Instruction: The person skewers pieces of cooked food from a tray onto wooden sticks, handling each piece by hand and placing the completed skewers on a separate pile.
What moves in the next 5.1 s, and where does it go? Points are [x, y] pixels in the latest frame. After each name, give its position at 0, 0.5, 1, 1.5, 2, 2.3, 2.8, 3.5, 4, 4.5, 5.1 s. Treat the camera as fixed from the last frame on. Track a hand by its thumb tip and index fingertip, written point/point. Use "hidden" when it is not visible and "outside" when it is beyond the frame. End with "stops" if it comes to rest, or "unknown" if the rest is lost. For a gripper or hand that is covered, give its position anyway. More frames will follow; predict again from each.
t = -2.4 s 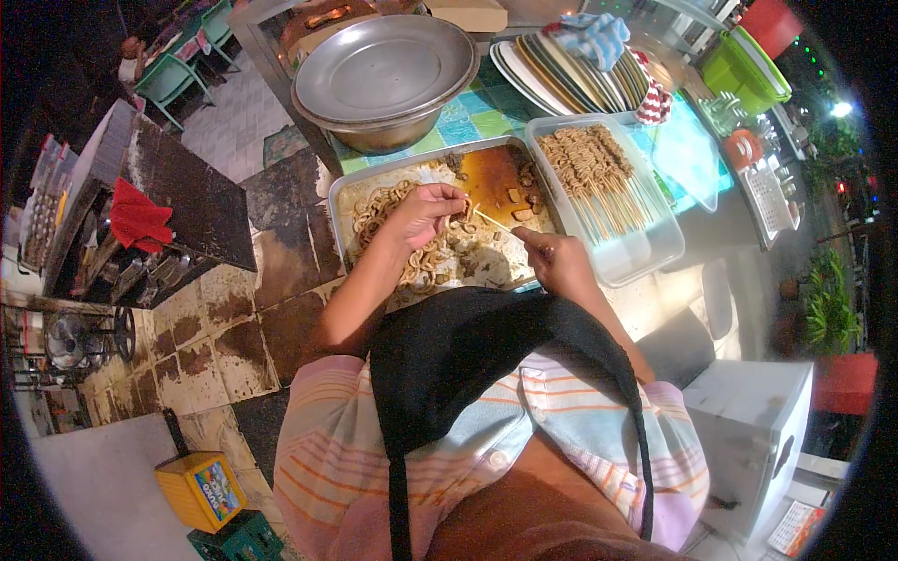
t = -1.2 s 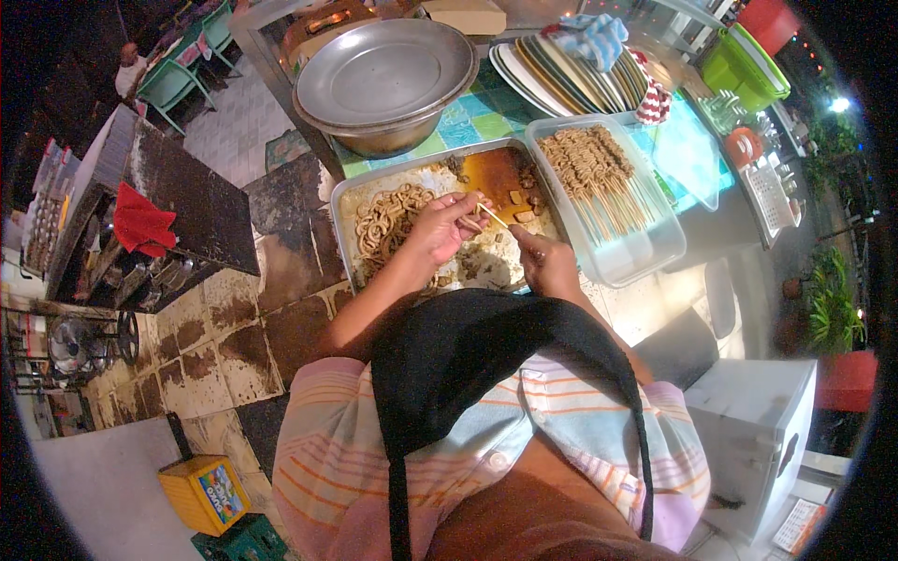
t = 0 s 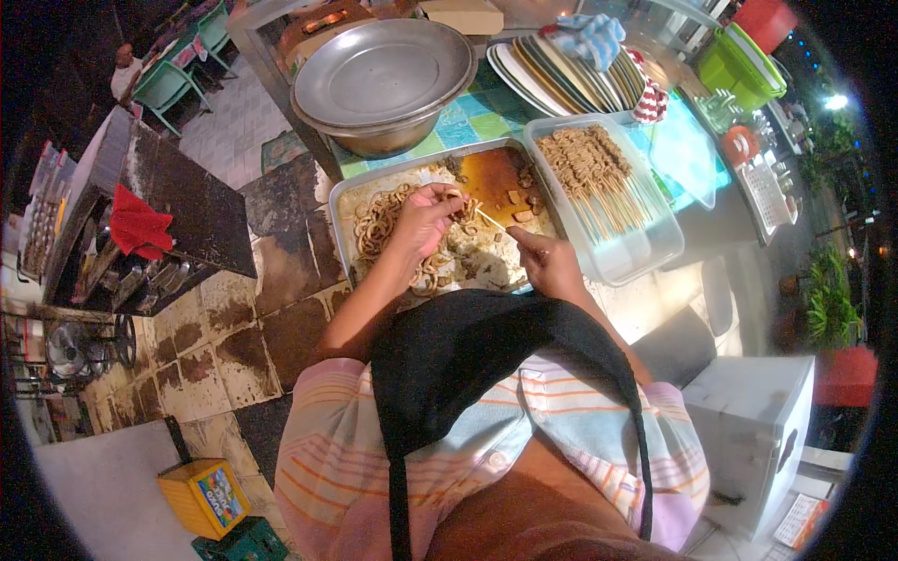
curly strip of cooked intestine: [466, 206] [465, 211] [463, 212] [462, 211] [463, 213] [462, 214] [466, 213] [460, 212] [455, 222] [454, 217] [458, 212]
left hand: [457, 201]/[453, 190] [457, 203]/[453, 194] [454, 205]/[453, 197] [455, 197]/[458, 192] [454, 199]/[457, 198] [454, 204]/[455, 203] [459, 202]/[461, 196] [450, 197]/[452, 197] [451, 207]/[452, 209] [444, 198]/[450, 201] [448, 202]/[456, 198]

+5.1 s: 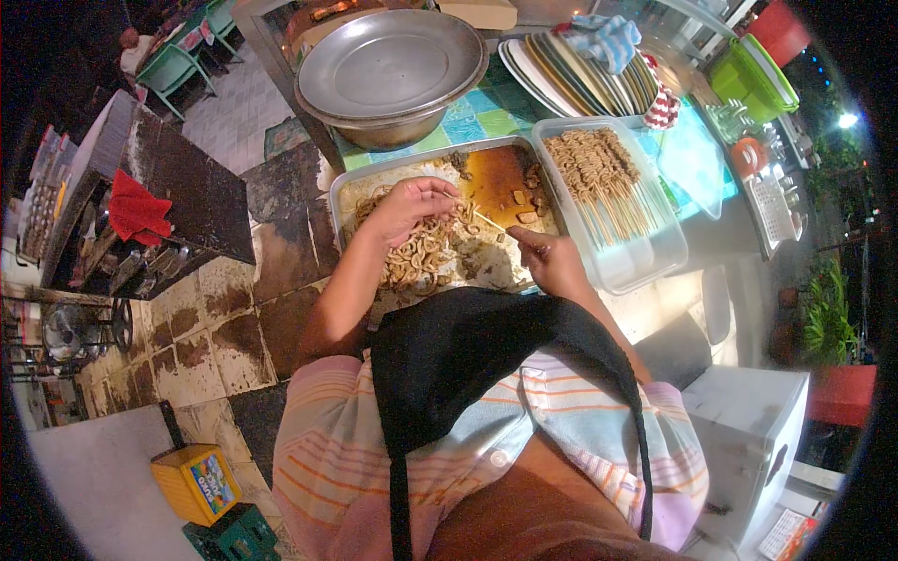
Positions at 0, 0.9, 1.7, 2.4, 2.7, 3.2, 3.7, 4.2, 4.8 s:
left hand: [452, 201]/[460, 197] [450, 199]/[454, 200] [452, 204]/[453, 202] [450, 203]/[453, 200] [451, 204]/[455, 202] [466, 203]/[468, 193] [459, 192]/[470, 191] [465, 194]/[470, 188] [470, 197]/[478, 193]

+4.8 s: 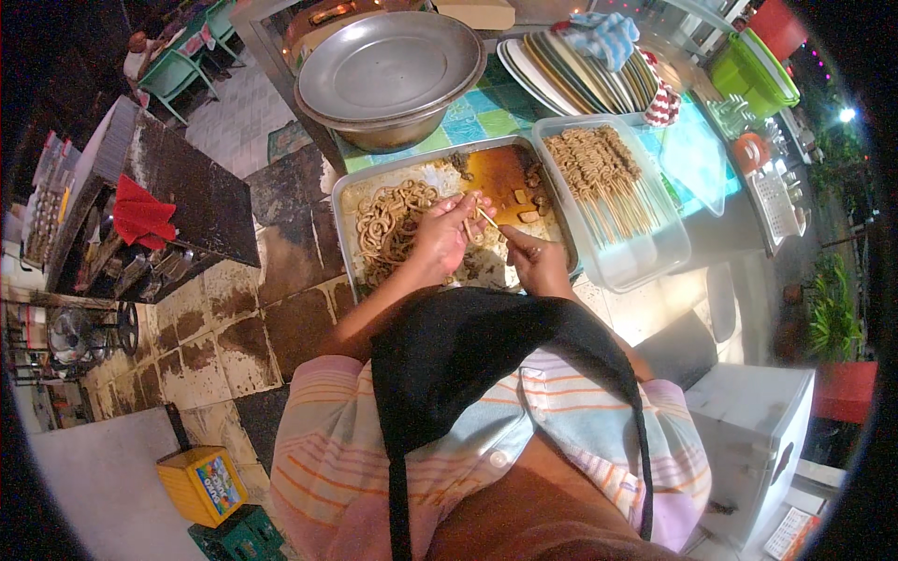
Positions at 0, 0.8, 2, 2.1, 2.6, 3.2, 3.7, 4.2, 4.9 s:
left hand: [470, 197]/[478, 193] [460, 197]/[463, 187] [459, 192]/[460, 184] [460, 193]/[460, 185] [475, 203]/[477, 192] [455, 190]/[454, 186] [450, 188]/[451, 183] [450, 187]/[451, 182] [453, 191]/[458, 186]

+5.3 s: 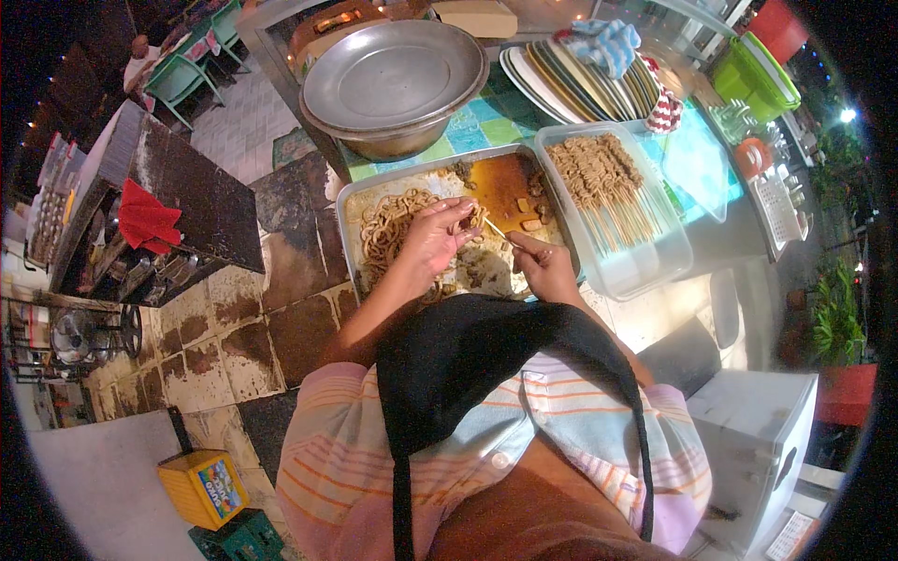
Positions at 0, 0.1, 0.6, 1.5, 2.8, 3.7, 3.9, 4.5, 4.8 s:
left hand: [464, 205]/[467, 199] [467, 206]/[470, 202] [443, 201]/[442, 195] [445, 197]/[442, 191] [454, 214]/[447, 211] [443, 209]/[443, 207] [446, 212]/[444, 209] stops

